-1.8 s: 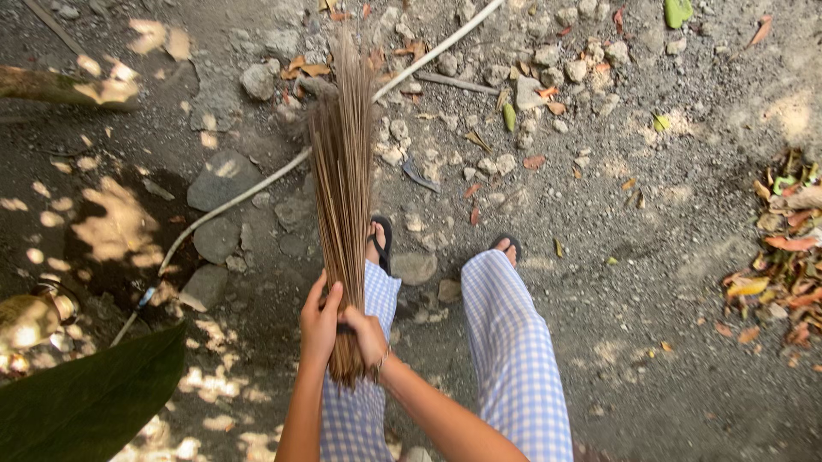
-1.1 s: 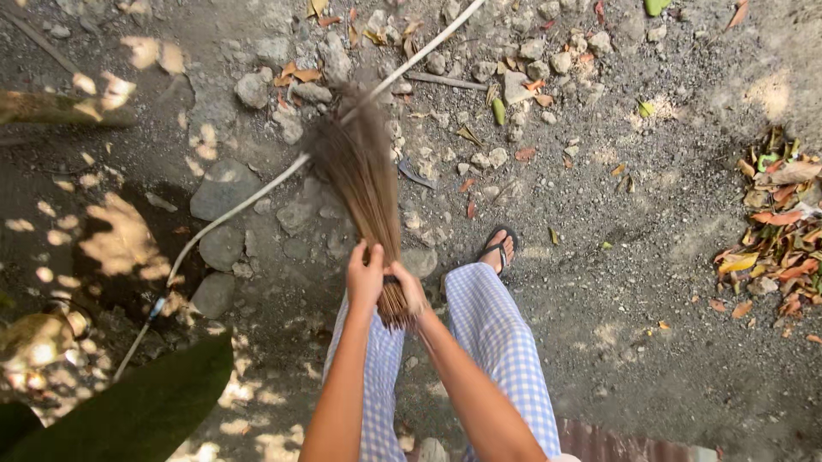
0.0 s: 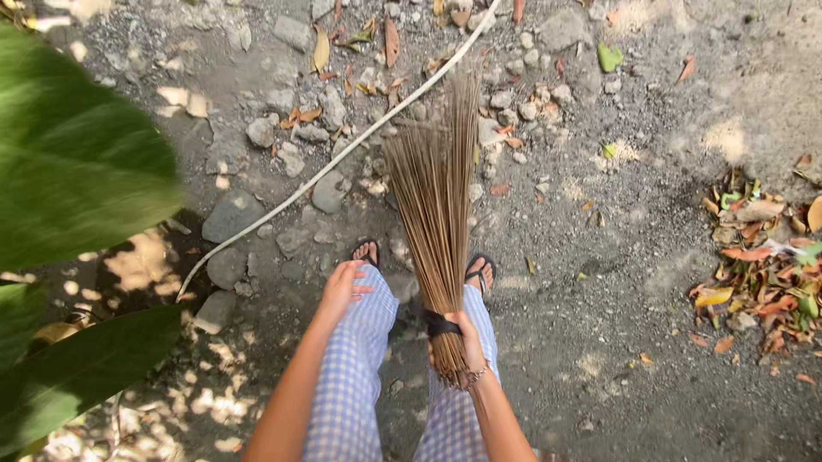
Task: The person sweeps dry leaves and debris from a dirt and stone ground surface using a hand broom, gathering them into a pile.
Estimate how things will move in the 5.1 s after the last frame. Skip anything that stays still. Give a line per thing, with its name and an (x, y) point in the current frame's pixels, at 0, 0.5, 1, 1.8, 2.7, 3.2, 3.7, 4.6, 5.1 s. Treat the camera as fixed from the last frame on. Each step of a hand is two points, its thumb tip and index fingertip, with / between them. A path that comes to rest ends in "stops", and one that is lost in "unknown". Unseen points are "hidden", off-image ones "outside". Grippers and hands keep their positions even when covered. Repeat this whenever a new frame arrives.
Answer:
brown stick hand broom: (435, 237) (408, 144) (420, 137) (271, 149) (303, 134) (294, 138) (302, 137) (314, 131) (320, 133)
round light gray stone: (261, 132) (261, 132) (268, 133) (232, 154) (182, 167) stops
small gray stone: (312, 133) (312, 133) (312, 133) hidden (321, 140) (234, 162) (200, 185) stops
rough oblong gray stone: (333, 108) (333, 108) (333, 108) hidden hidden hidden hidden (342, 91) (325, 90)
left hand: (350, 265)/(361, 263) (300, 165)/(292, 163) (280, 142)/(255, 127) (243, 169)/(222, 160) (331, 146)/(323, 130) (245, 161)/(233, 161) (312, 143)/(309, 135) (354, 119)/(343, 102) (333, 108)/(329, 98)
right hand: (453, 307)/(432, 330) (449, 204)/(435, 220) (455, 192)/(444, 207) (300, 179)/(296, 197) (325, 169)/(328, 173) (318, 169)/(317, 185) (326, 164)/(318, 180) (340, 162)/(326, 177) (344, 160)/(330, 176)

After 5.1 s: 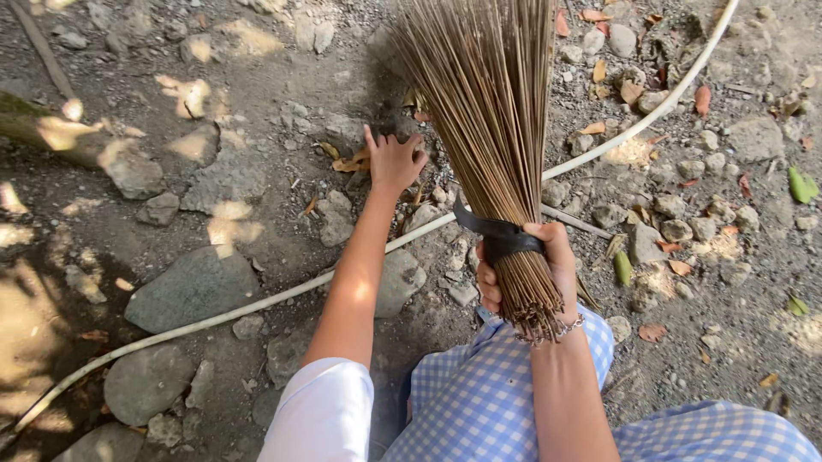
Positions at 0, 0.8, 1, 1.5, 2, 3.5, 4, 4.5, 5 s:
brown stick hand broom: (498, 154) (467, 176) (452, 197) (635, 219) (407, 231) (545, 334) (763, 343) (538, 199) (511, 178)
rough oblong gray stone: (398, 130) (201, 153) (196, 145) (172, 162) stops
scattered dry leaves: hidden hidden hidden hidden (607, 106) (646, 18) outside outside outside
left hand: (420, 150)/(416, 136) (221, 178)/(202, 161) (194, 161)/(163, 134) (404, 215)/(398, 226) (376, 321)/(408, 327) outside outside (576, 422)/(569, 417) (473, 426)/(447, 399)
right hand: (536, 222)/(481, 250) (499, 240)/(457, 269) (498, 265)/(445, 304) (682, 296)/(607, 341) (465, 375)/(444, 390) outside outside (649, 441)/outside outside

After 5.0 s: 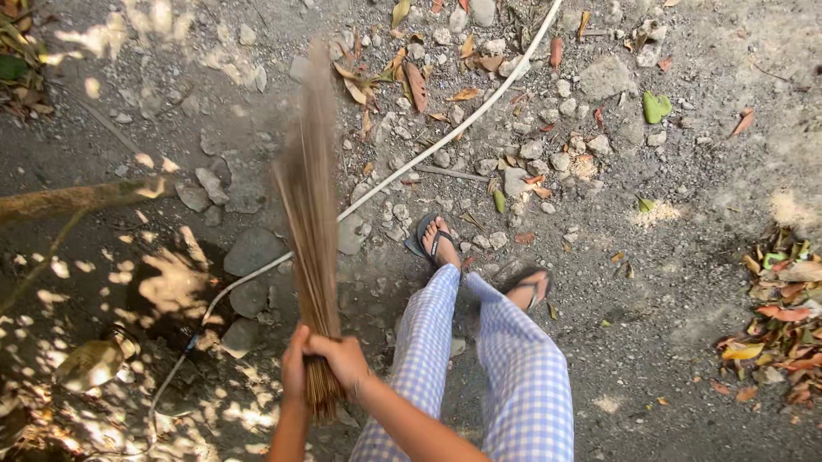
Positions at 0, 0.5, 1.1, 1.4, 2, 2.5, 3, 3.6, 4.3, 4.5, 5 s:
brown stick hand broom: (313, 244) (370, 198) (365, 122) (377, 151) (576, 137) (571, 141) (523, 146) (453, 120) (447, 102) (486, 159) (453, 187)
white garden hose: (372, 193) (372, 193) (372, 193) (372, 193) (428, 154) (443, 156) (285, 71) (250, 56) (264, 55) (267, 60) (279, 67)
scattered dry leaves: (392, 77) (450, 33) (466, 28) (478, 23) (475, 56) (475, 56) (475, 56) (531, 20) (559, 50) (575, 39) (587, 40)
left hand: (301, 326)/(310, 316) (330, 270)/(342, 260) (335, 201)/(351, 195) (356, 230)/(375, 234) (434, 168)/(433, 155) (457, 161)/(448, 148) (302, 52)/(292, 56) (262, 35)/(251, 36) (281, 44)/(272, 51) (285, 42)/(274, 47) (294, 57)/(281, 61)
right hand: (310, 339)/(309, 341) (339, 292)/(333, 298) (363, 184)/(350, 196) (351, 224)/(346, 240) (496, 241)/(502, 242) (505, 243)/(513, 241) (501, 279)/(492, 284) (432, 184)/(429, 194) (464, 162)/(436, 193) (439, 222)/(429, 227) (432, 268)/(419, 272)

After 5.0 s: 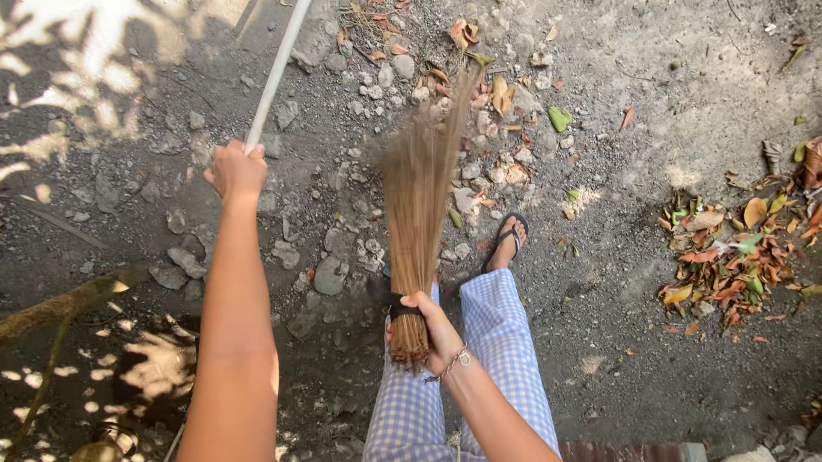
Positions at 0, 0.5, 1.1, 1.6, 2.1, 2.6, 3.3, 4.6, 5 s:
brown stick hand broom: (415, 231) (424, 267) (414, 275) (564, 285) (595, 279) (521, 173) (509, 166) (475, 108) (440, 62)
white garden hose: (247, 157) (261, 166) (266, 169) (259, 160) (265, 165) (272, 162) (321, 149) (284, 85) (271, 69)
scattered dry leaves: (488, 92) (483, 101) (483, 112) (490, 107) (490, 107) (509, 96) (602, 82) (603, 51) (589, 56)
thin gray stick: hidden hidden hidden (493, 222) (524, 226) stops
left hand: (260, 148)/(248, 152) (270, 154)/(260, 153) (266, 158)/(257, 153) (261, 155)/(252, 151) (263, 158)/(254, 153) (272, 149)/(256, 157) (291, 148)/(272, 160) (249, 139)/(233, 137) (237, 129)/(220, 128)
right hand: (413, 297)/(403, 301) (430, 329)/(421, 343) (433, 336)/(426, 353) (565, 350)/(557, 362) (594, 355)/(584, 362) (531, 207)/(502, 217) (506, 226)/(485, 238) (436, 186)/(421, 193) (408, 124)/(397, 135)

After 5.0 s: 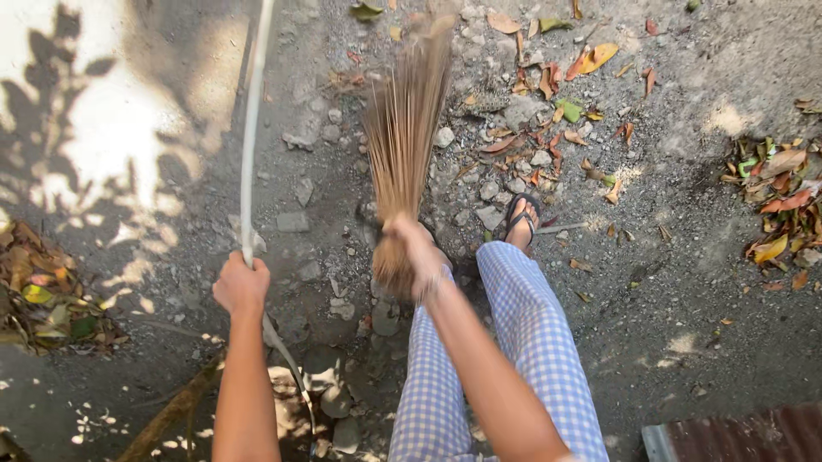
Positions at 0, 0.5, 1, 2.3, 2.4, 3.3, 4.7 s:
brown stick hand broom: (403, 160) (402, 164) (371, 178) (478, 65) (494, 64) (542, 136) (578, 245)
white garden hose: (248, 269) (249, 267) (262, 264) (247, 269) (242, 267) (279, 264) (273, 254)
scattered dry leaves: (552, 103) (554, 94) (542, 97) (552, 92) (556, 86) (590, 46) (605, 88)
left hand: (256, 260)/(243, 263) (256, 262)/(245, 265) (261, 258)/(250, 258) (243, 257)/(228, 256) (243, 256)/(229, 256) (286, 255)/(272, 254) (297, 247)/(285, 245)
right hand: (388, 234)/(385, 236) (382, 242)/(384, 234) (373, 238)/(384, 229) (467, 108)/(445, 124) (470, 124)/(449, 137) (534, 216)/(517, 223) (597, 306)/(577, 319)

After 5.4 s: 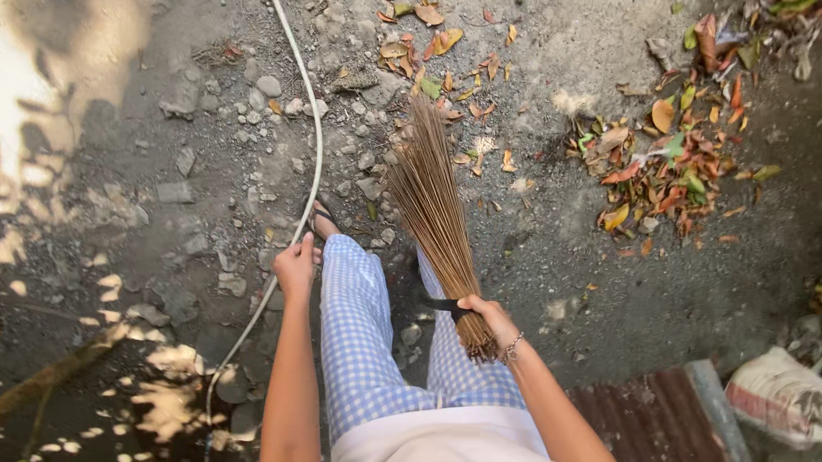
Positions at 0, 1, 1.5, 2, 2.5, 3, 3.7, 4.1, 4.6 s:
brown stick hand broom: (439, 231) (418, 317) (436, 332) (474, 327) (541, 301) (568, 292) (629, 287) (636, 310) (465, 262)
scattered dry leaves: (437, 71) (437, 71) (434, 211) (446, 210) (438, 131) stops
thin gray stick: (438, 201) (438, 201) (438, 201) (417, 210) (490, 188) (578, 161) stops
left hand: (311, 236)/(315, 250) (383, 367)/(388, 362) (408, 373)/(418, 367) (428, 382)/(440, 372) (481, 391)/(487, 381) (508, 397)/(516, 386) (526, 396)/(527, 381) (539, 372)/(536, 372) (494, 335)/(497, 325)
right hand: (466, 301)/(462, 315) (438, 359)/(434, 367) (455, 389)/(453, 392) (495, 373)/(494, 377) (553, 344)/(550, 348) (605, 320)/(600, 323) (650, 333)/(644, 336) (649, 359)/(636, 361) (490, 276)/(485, 288)

